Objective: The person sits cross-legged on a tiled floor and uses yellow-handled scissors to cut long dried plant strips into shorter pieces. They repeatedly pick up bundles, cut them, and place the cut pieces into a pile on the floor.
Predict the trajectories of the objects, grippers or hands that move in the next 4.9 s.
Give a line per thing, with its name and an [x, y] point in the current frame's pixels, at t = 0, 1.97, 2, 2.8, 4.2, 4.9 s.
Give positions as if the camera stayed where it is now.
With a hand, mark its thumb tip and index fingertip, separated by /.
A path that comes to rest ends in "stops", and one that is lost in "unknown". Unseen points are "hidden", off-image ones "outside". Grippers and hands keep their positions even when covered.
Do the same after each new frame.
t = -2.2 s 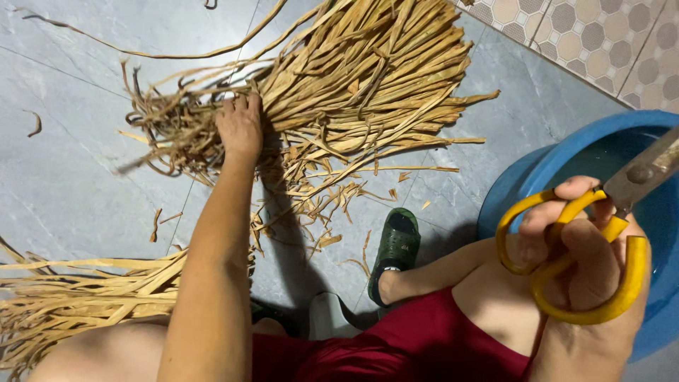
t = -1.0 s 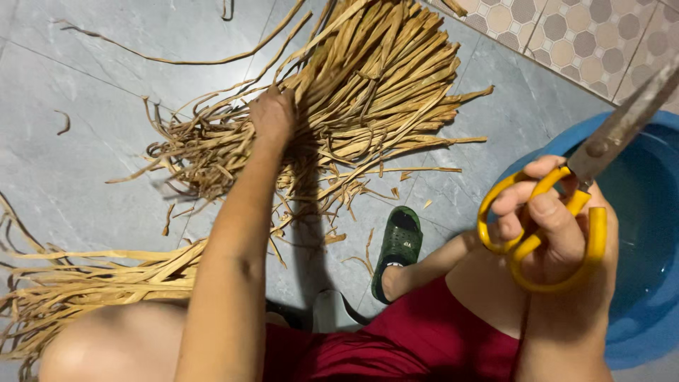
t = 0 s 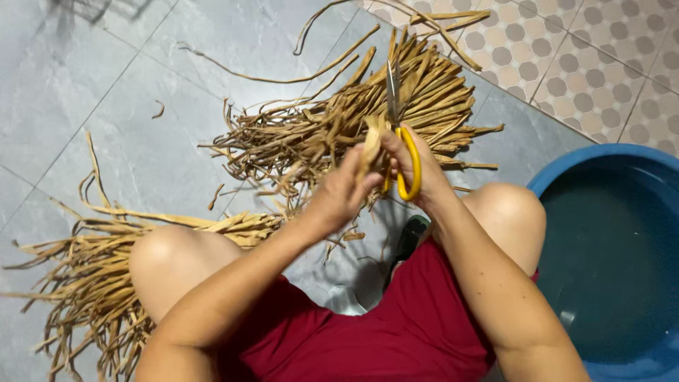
yellow-handled scissors: [398, 133] [349, 139] [350, 138] [387, 145] [381, 151] [373, 149]
bundle of dried plant strips: [366, 159] hidden hidden [333, 185] [306, 183] [306, 189]
right hand: [382, 133]/[378, 129] [333, 152]/[341, 139] [334, 152]/[342, 136] [364, 164]/[373, 127] [356, 175]/[365, 140] [349, 174]/[360, 140]

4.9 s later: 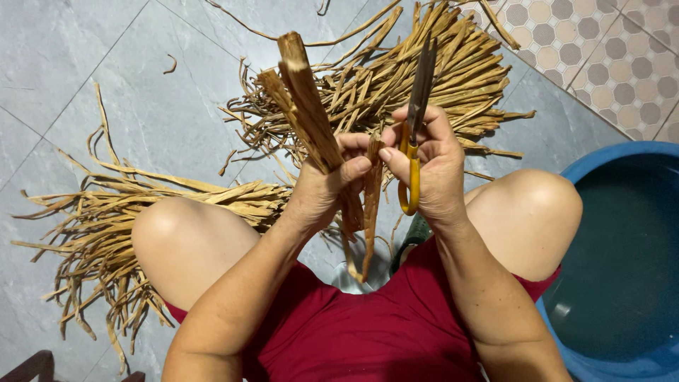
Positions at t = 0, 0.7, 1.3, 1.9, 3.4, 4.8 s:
yellow-handled scissors: [413, 127] [413, 130] [409, 132] [367, 165] [401, 131] [450, 114]
bundle of dried plant strips: [334, 164] [332, 167] [331, 167] [297, 146] [339, 162] [298, 152]
left hand: [366, 161]/[371, 148] [360, 155]/[364, 146] [375, 165]/[375, 146] [328, 134]/[325, 125] [363, 151]/[370, 137] [316, 131]/[319, 136]
right hand: [383, 152]/[399, 116] [380, 153]/[398, 115] [380, 152]/[398, 115] [345, 189]/[368, 134] [370, 152]/[383, 122] [425, 138]/[432, 102]

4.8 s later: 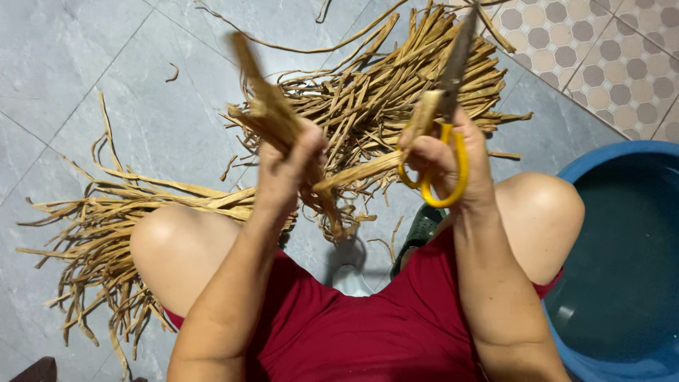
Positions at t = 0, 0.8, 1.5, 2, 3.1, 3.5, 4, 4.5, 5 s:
yellow-handled scissors: [443, 115] [449, 127] [377, 166] [362, 175] [399, 137] [395, 141] [427, 122] [391, 157] [369, 169]
bundle of dried plant strips: [297, 154] [256, 147] [298, 154] [296, 154] [346, 171] [353, 168] [333, 168] [320, 163] [321, 162]
left hand: [314, 134]/[317, 139] [265, 124]/[270, 118] [329, 143]/[328, 135] [328, 143]/[329, 139] [371, 173]/[380, 162] [379, 181]/[376, 151] [352, 165]/[356, 160] [341, 153]/[343, 146] [340, 148]/[342, 140]
right hand: [419, 139]/[427, 104] [427, 154]/[430, 117] [351, 190]/[364, 139] [338, 199]/[351, 153] [374, 153]/[392, 115] [367, 163]/[380, 125] [403, 153]/[402, 111] [361, 171]/[376, 124] [339, 187]/[352, 139]

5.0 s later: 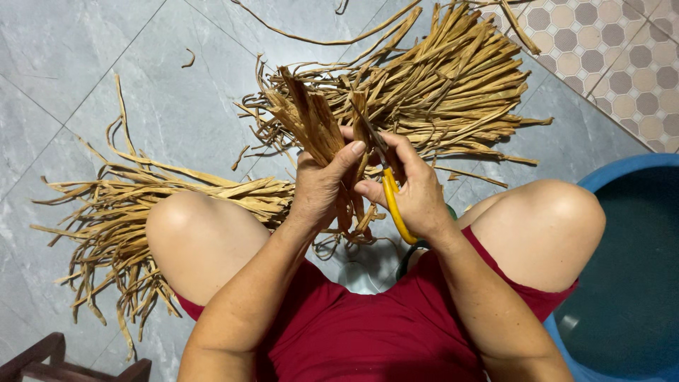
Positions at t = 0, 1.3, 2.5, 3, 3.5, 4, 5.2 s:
yellow-handled scissors: [386, 170] [392, 157] [405, 143] [392, 155] [420, 136] [403, 157] [397, 153]
bundle of dried plant strips: [337, 159] [350, 172] [354, 176] [348, 178] stops
left hand: [358, 147]/[360, 138] [362, 154]/[366, 143] [366, 163]/[369, 157] [370, 173]/[375, 162] [365, 162]/[366, 154] [352, 149]/[353, 143] [358, 154]/[363, 144]
right hand: [354, 187]/[371, 138] [368, 170]/[380, 141] [380, 172]/[387, 135] [370, 183]/[378, 138] [388, 162]/[409, 115] [370, 172]/[387, 126] [369, 171]/[382, 143]

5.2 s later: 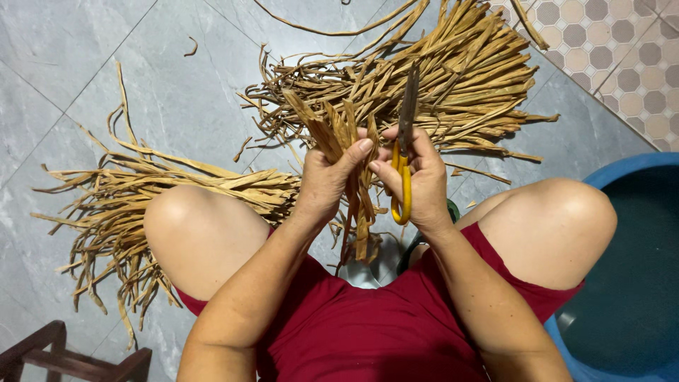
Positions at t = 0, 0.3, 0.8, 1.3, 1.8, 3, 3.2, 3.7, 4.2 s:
yellow-handled scissors: [403, 146] [428, 136] [441, 129] [447, 125] [457, 138] [451, 123] [448, 122] [448, 125] [400, 151]
bundle of dried plant strips: [350, 170] [362, 170] [371, 170] [367, 172] [361, 169] [360, 169] [361, 170] [355, 164] [348, 157]
left hand: [364, 147]/[369, 137] [383, 156]/[387, 153] [398, 181]/[387, 138] [392, 180]/[395, 167] [390, 166]/[380, 156] [384, 165]/[388, 160] [383, 163]/[383, 152] [374, 149]/[374, 146] [357, 136]/[361, 128]
right hand: [375, 164]/[388, 136] [397, 146]/[414, 118] [404, 155]/[419, 120] [419, 154]/[426, 119] [418, 144]/[444, 116] [421, 148]/[432, 107] [413, 149]/[431, 108] [414, 142]/[430, 106] [372, 170]/[392, 126]

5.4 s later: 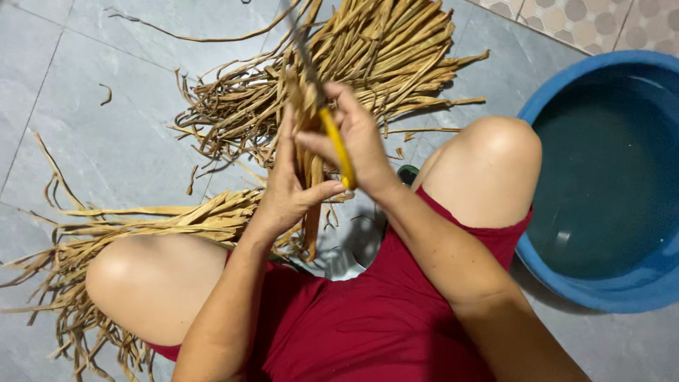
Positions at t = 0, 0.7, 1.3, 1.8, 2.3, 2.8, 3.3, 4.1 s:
yellow-handled scissors: [323, 108] [503, 59] [338, 203] [315, 162] [308, 162] [313, 155] [320, 152] [343, 148]
bundle of dried plant strips: [308, 149] [279, 116] [189, 137] [221, 135] [222, 130] [223, 138] [227, 136] [215, 135]
left hand: [338, 186]/[297, 117] [292, 133]/[315, 147] [129, 138]/[139, 106] [158, 137]/[173, 109] [143, 139]/[157, 109] [156, 136]/[172, 103] [160, 134]/[175, 103] [127, 138]/[140, 109]
right hand: [303, 139]/[310, 95] [493, 37]/[508, 10] [310, 217]/[315, 157] [297, 183]/[303, 152] [307, 174]/[296, 168] [332, 141]/[296, 163] [328, 145]/[307, 163] [326, 157]/[322, 152]

